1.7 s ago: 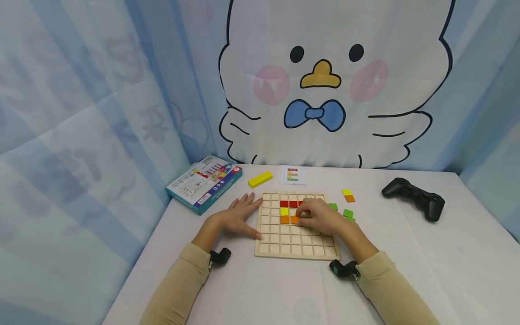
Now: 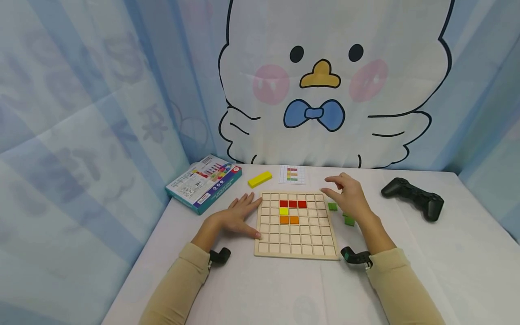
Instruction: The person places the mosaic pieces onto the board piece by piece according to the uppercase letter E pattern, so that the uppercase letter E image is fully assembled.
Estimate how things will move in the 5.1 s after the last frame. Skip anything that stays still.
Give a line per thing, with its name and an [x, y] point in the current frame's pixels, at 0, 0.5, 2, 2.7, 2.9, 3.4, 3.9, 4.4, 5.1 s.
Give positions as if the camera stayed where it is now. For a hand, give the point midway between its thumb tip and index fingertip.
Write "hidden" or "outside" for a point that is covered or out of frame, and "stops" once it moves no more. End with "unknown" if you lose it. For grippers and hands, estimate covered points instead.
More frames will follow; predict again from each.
orange square tile: hidden hidden [349, 197] [339, 190] [335, 188] [318, 193] [306, 207] [304, 218] [304, 220]
right hand: [323, 186] [347, 189] [351, 197] [340, 192] [336, 190] [319, 195] [308, 208] [305, 218] [304, 220]

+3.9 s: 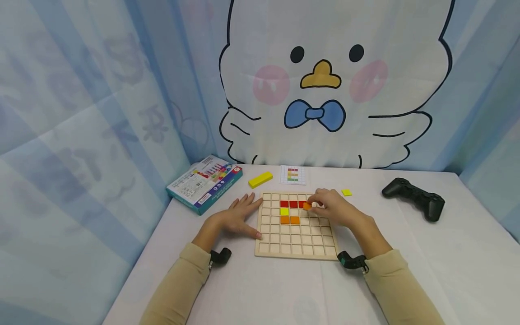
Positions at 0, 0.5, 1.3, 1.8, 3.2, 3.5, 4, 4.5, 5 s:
orange square tile: [307, 207] [304, 219] stops
yellow square tile: [347, 192] [347, 192] [347, 192] [347, 192] [347, 192] [346, 192] [345, 193] [338, 190] [311, 198]
right hand: [309, 208] [306, 218] [305, 220] [305, 221] [346, 190] [347, 192] [346, 193] [337, 190] [311, 199]

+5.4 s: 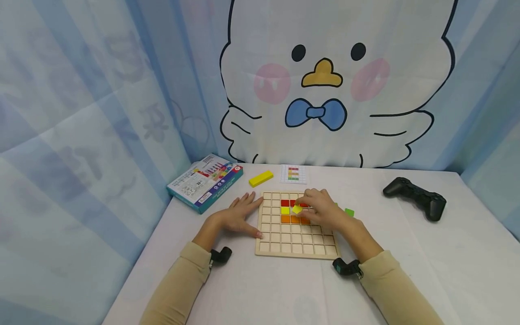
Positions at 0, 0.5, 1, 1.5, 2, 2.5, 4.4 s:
yellow square tile: [297, 209] [288, 222] [286, 228] stops
right hand: [297, 211] [288, 224] [285, 229] [284, 229] [285, 225] [307, 197] [335, 203]

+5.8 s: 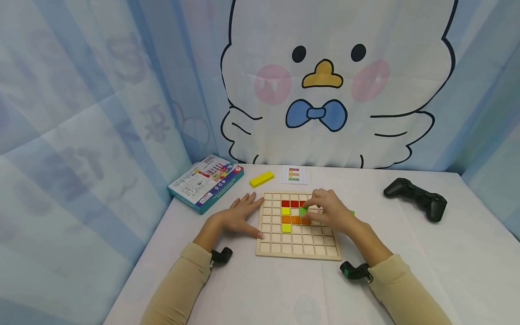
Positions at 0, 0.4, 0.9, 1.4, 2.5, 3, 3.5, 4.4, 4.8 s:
green square tile: [303, 211] [293, 221] [288, 233] [286, 237] stops
right hand: [304, 213] [294, 223] [288, 235] [287, 239] [296, 213] [320, 198] [339, 196] [347, 210] [344, 211]

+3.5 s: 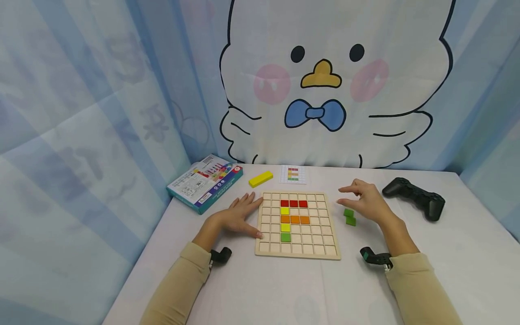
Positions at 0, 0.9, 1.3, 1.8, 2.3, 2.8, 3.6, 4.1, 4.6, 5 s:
green square tile: [349, 213] [347, 212] [346, 211] [337, 206] [322, 206] [306, 217] [296, 233] [296, 234] [296, 238] [296, 238]
right hand: [338, 196] [345, 210] [343, 210] [335, 206] [319, 209] [305, 221] [293, 237] [293, 239] [299, 220] [314, 206]

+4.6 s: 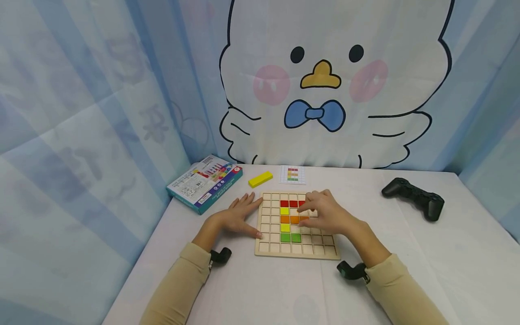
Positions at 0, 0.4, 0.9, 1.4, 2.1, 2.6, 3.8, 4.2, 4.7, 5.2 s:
green square tile: [350, 221] [350, 221] [350, 221] [350, 221] [348, 221] [349, 221] [312, 223] [308, 232] [306, 238] [307, 239]
right hand: [299, 220] [314, 206] [327, 203] [341, 208] [348, 219] [348, 219] [314, 223] [310, 232] [310, 239] [310, 241]

